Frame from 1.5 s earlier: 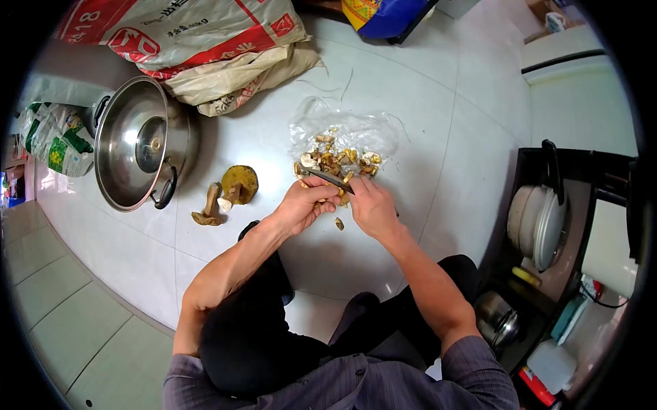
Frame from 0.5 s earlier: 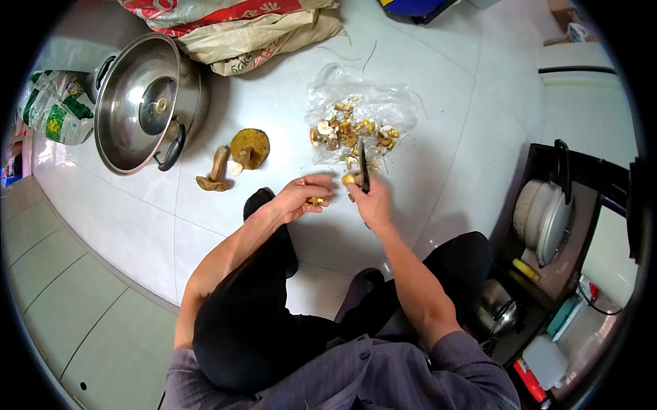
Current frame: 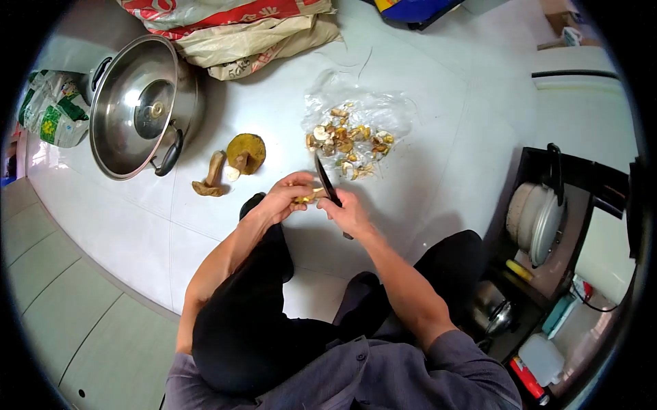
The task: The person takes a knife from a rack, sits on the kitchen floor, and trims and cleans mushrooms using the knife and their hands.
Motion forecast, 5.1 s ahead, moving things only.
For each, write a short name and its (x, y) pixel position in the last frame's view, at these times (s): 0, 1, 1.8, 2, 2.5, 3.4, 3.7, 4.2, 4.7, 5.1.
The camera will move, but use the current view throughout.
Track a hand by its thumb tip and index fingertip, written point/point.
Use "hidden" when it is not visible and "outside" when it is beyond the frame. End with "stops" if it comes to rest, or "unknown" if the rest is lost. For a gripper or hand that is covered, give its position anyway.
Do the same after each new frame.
black-handled kitchen knife: (330, 190) (380, 127) (372, 157) (384, 156) (343, 121) (379, 150) (358, 122) (376, 121) (350, 111) (354, 136)
bunch of small yellow mushrooms: (305, 199) (244, 184) stops
handful of small yellow mushrooms: hidden hidden (315, 170) (303, 193) (295, 203) (306, 201) (308, 204) (311, 205) (305, 204) (311, 170)
left hand: (310, 190)/(309, 185) (254, 194)/(249, 184) (322, 169)/(327, 162) (314, 176)/(316, 178) (305, 186)/(307, 187) (312, 187)/(314, 188) (314, 190)/(317, 190) (319, 190)/(320, 191) (312, 189)/(314, 191) (320, 151)/(326, 151)
right hand: (325, 199)/(323, 199) (373, 140)/(373, 133) (359, 166)/(359, 163) (370, 160)/(370, 162) (343, 133)/(347, 129) (368, 153)/(370, 152) (361, 133)/(365, 122) (372, 132)/(376, 137) (349, 127)/(359, 129) (339, 150)/(344, 156)

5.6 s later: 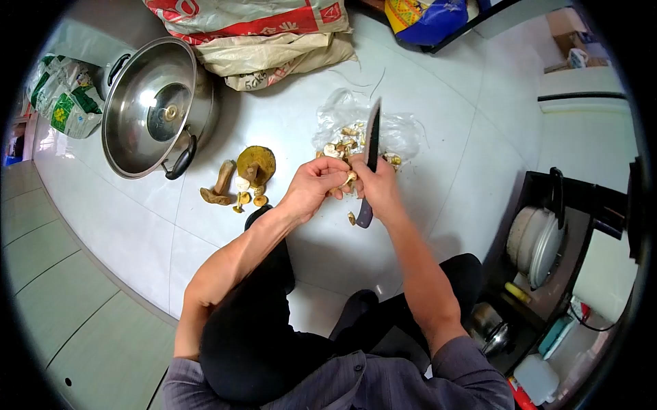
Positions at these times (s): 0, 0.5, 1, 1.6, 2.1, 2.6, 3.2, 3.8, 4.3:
black-handled kitchen knife: (371, 159) (376, 163) (372, 162) (371, 167) (345, 174) (374, 181) (387, 153) (365, 162) (350, 174)
handful of small yellow mushrooms: (334, 188) (339, 183) (326, 176) (335, 174) (331, 182) (336, 175) (318, 200) (325, 186) (331, 181)
left hand: (346, 175)/(349, 171) (342, 176)/(343, 168) (344, 176)/(346, 165) (343, 176)/(344, 168) (339, 175)/(338, 168) (344, 175)/(342, 171) (330, 180)/(334, 180) (335, 173)/(336, 166) (342, 180)/(341, 174)
right hand: (354, 161)/(354, 169) (354, 166)/(353, 172) (350, 167)/(349, 170) (350, 177)/(347, 172) (355, 184)/(353, 173) (371, 192)/(373, 197) (372, 159)/(373, 158) (349, 170)/(347, 169) (353, 185)/(353, 177)

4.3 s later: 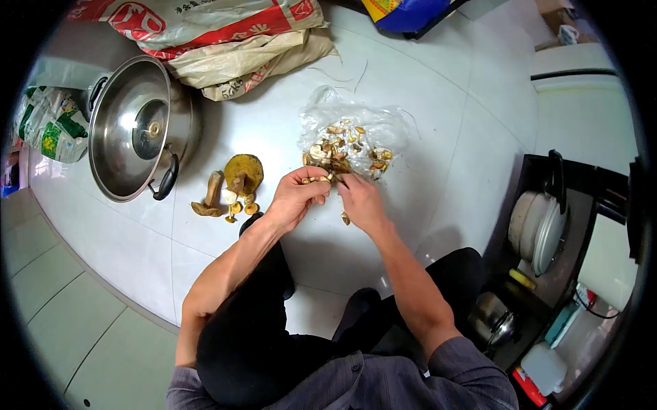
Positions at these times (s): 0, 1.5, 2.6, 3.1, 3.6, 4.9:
black-handled kitchen knife: (337, 176) (324, 139) (355, 164) (356, 118) (353, 121) (342, 168)
handful of small yellow mushrooms: (316, 187) (294, 208) (320, 195) (306, 212) (299, 209) (316, 201)
left hand: (327, 185)/(326, 179) (302, 191)/(306, 187) (330, 181)/(332, 181) (317, 191)/(320, 192) (310, 191)/(312, 192) (330, 184)/(333, 182)
right hand: (341, 187)/(340, 179) (333, 145)/(332, 140) (339, 174)/(342, 179) (362, 133)/(366, 130) (359, 132)/(364, 131) (339, 182)/(344, 175)

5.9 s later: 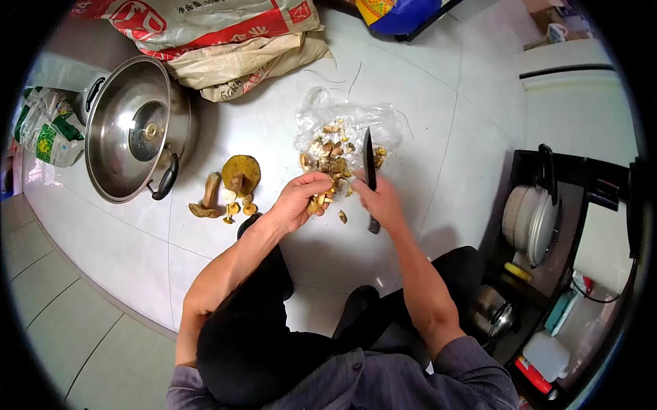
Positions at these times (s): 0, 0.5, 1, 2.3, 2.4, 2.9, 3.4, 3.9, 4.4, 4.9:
black-handled kitchen knife: (371, 177) (344, 167) (383, 138) (393, 145) (397, 148) (342, 171) (376, 154) (386, 162) (350, 170) (354, 166)
handful of small yellow mushrooms: (318, 202) (311, 209) (303, 209) (309, 211) (311, 212) (308, 205) (306, 211) (307, 209) (303, 204) (307, 201)
left hand: (328, 183)/(330, 183) (317, 191)/(320, 192) (313, 190)/(317, 190) (316, 192)/(319, 194) (318, 191)/(321, 193) (318, 183)/(325, 177) (314, 190)/(318, 198) (314, 189)/(319, 196) (314, 184)/(318, 175) (323, 194)/(325, 183)
right hand: (351, 183)/(349, 184) (339, 178)/(341, 181) (377, 152)/(382, 150) (383, 150)/(385, 151) (381, 152)/(380, 151) (326, 186)/(324, 182) (375, 167)/(380, 159) (370, 159)/(371, 159) (331, 185)/(328, 176) (333, 175)/(332, 177)

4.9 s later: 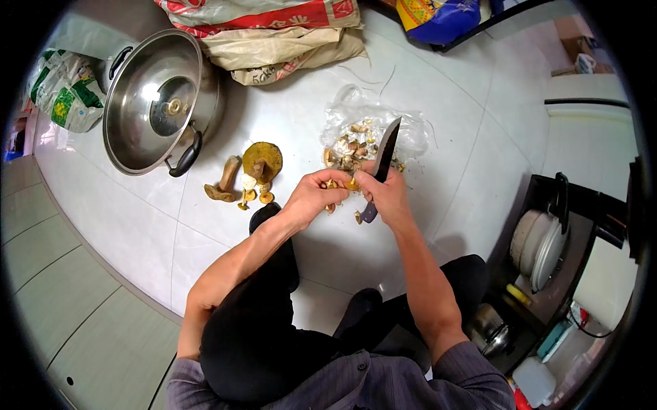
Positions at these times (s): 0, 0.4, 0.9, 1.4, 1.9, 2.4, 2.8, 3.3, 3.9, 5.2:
black-handled kitchen knife: (381, 169) (373, 175) (385, 182) (401, 164) (355, 186) (359, 191) (378, 184) (369, 184) (371, 178) (361, 184)
handful of small yellow mushrooms: (331, 197) (335, 201) (341, 205) (331, 214) (336, 213) (342, 205) (345, 203) (344, 198) (342, 197) (338, 194)
left hand: (347, 192)/(350, 181) (351, 184)/(352, 182) (358, 189)/(358, 191) (347, 197)/(347, 196) (356, 202)/(355, 200) (358, 193)/(357, 194) (361, 191)/(359, 188) (358, 184)/(359, 184) (356, 183)/(356, 182) (352, 177)/(355, 173)
right hand: (359, 175)/(358, 176) (362, 181)/(363, 176) (390, 195)/(391, 189) (397, 176)/(402, 176) (360, 202)/(366, 200) (366, 198)/(368, 187) (380, 194)/(382, 187) (380, 192)/(378, 180) (378, 191)/(379, 183) (367, 192)/(369, 181)

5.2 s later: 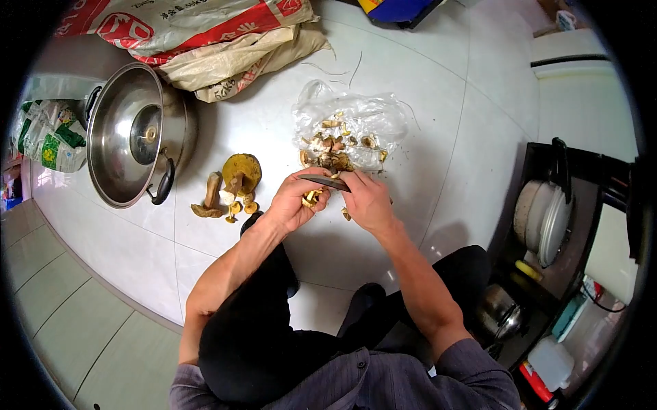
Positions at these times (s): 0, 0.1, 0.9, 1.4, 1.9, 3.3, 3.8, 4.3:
black-handled kitchen knife: (335, 183) (334, 182) (388, 149) (386, 146) (361, 165) (361, 172) (394, 159) (343, 175)
handful of small yellow mushrooms: (311, 198) (312, 198) (306, 204) (309, 207) (320, 203) (321, 199) (295, 200) (273, 205)
left hand: (322, 179)/(326, 174) (322, 179)/(327, 176) (315, 183)/(321, 181) (318, 184)/(322, 187) (337, 184)/(337, 170) (334, 185)/(334, 171) (305, 179)/(310, 176) (272, 181)/(283, 178)
right hand: (343, 191)/(342, 179) (342, 190)/(342, 178) (380, 162)/(389, 164) (378, 155)/(389, 158) (351, 177)/(358, 172) (342, 177)/(340, 172) (381, 163)/(382, 168) (341, 185)/(351, 178)

